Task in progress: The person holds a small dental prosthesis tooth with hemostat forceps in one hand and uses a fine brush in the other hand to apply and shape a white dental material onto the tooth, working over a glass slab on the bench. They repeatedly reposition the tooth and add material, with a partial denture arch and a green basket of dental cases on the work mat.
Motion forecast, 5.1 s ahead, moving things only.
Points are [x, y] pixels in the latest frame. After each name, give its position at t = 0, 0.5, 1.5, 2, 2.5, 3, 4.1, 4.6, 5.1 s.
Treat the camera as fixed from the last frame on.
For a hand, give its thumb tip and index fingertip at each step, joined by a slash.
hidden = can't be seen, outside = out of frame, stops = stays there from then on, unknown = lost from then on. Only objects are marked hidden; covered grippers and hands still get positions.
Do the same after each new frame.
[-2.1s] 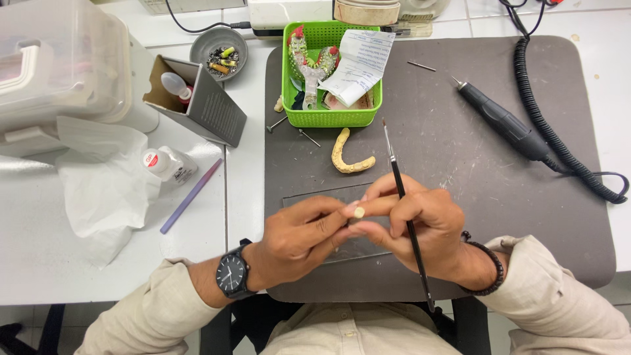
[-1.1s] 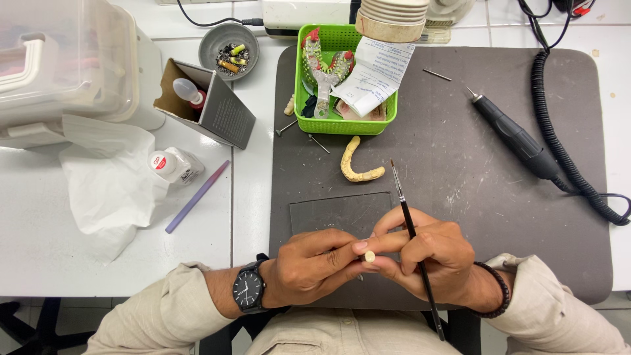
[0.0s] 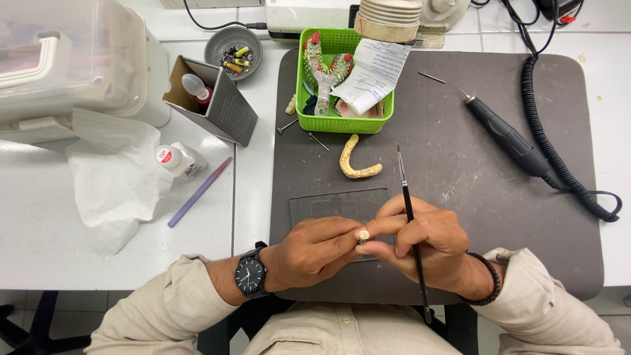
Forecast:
steel hemostat forceps with prosthetic tooth: [362, 240] [373, 256] [368, 251] [368, 252] [366, 253] [366, 250] [357, 234] stops
fine black-handled brush: [412, 229] [416, 227] [414, 229] [417, 231] [417, 232] [416, 229] [444, 228] [444, 247] [451, 240]
left hand: [365, 253]/[367, 233] [365, 248]/[380, 260] [363, 259]/[374, 267] [363, 262]/[369, 265] [364, 268]/[369, 270] [365, 264]/[374, 262] [359, 241]/[375, 230] stops
right hand: [364, 253]/[401, 248] [374, 243]/[404, 240] [374, 244]/[405, 240] [376, 241]/[408, 241] [375, 246]/[410, 241] [375, 241]/[407, 238] [421, 226]/[414, 199] [416, 237]/[410, 220] [412, 230]/[409, 212]

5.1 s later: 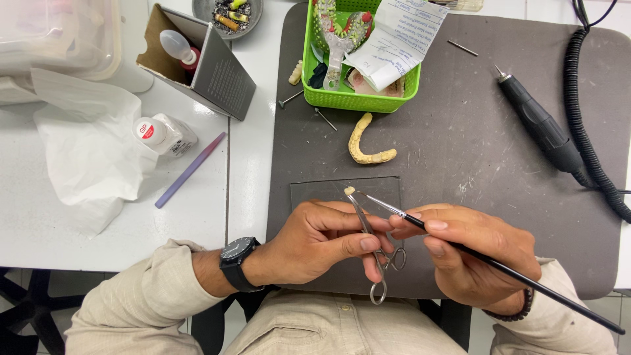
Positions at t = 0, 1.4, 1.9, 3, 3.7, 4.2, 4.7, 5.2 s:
fine black-handled brush: [481, 256] [478, 253] [476, 253] [481, 254] [405, 204] [387, 205] [501, 238] [476, 245]
left hand: [369, 241]/[392, 228] [372, 241]/[391, 235] [370, 241]/[391, 235] [370, 242]/[391, 235] [367, 240]/[388, 238] [370, 245]/[387, 243] stops
right hand: [434, 239]/[433, 218] [425, 232]/[424, 214] [425, 233]/[425, 215] [429, 233]/[429, 215] [420, 174]/[424, 158] [400, 174]/[397, 160] [436, 191]/[443, 172] [424, 226]/[428, 213]

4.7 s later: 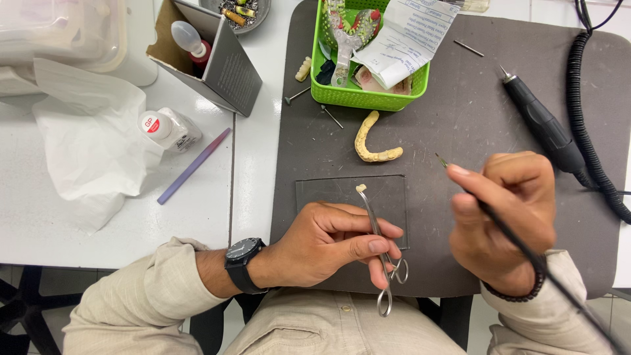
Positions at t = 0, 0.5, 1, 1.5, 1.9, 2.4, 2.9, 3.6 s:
fine black-handled brush: [513, 237] [488, 244] [482, 243] [484, 241] [499, 202] [400, 210] [523, 203] [486, 242]
right hand: [447, 190]/[454, 170] [435, 224]/[439, 211] [425, 216]/[427, 209] [435, 214]/[443, 205] [446, 175]/[461, 158] [416, 175]/[413, 162] [458, 177]/[463, 162] [420, 216]/[426, 208]

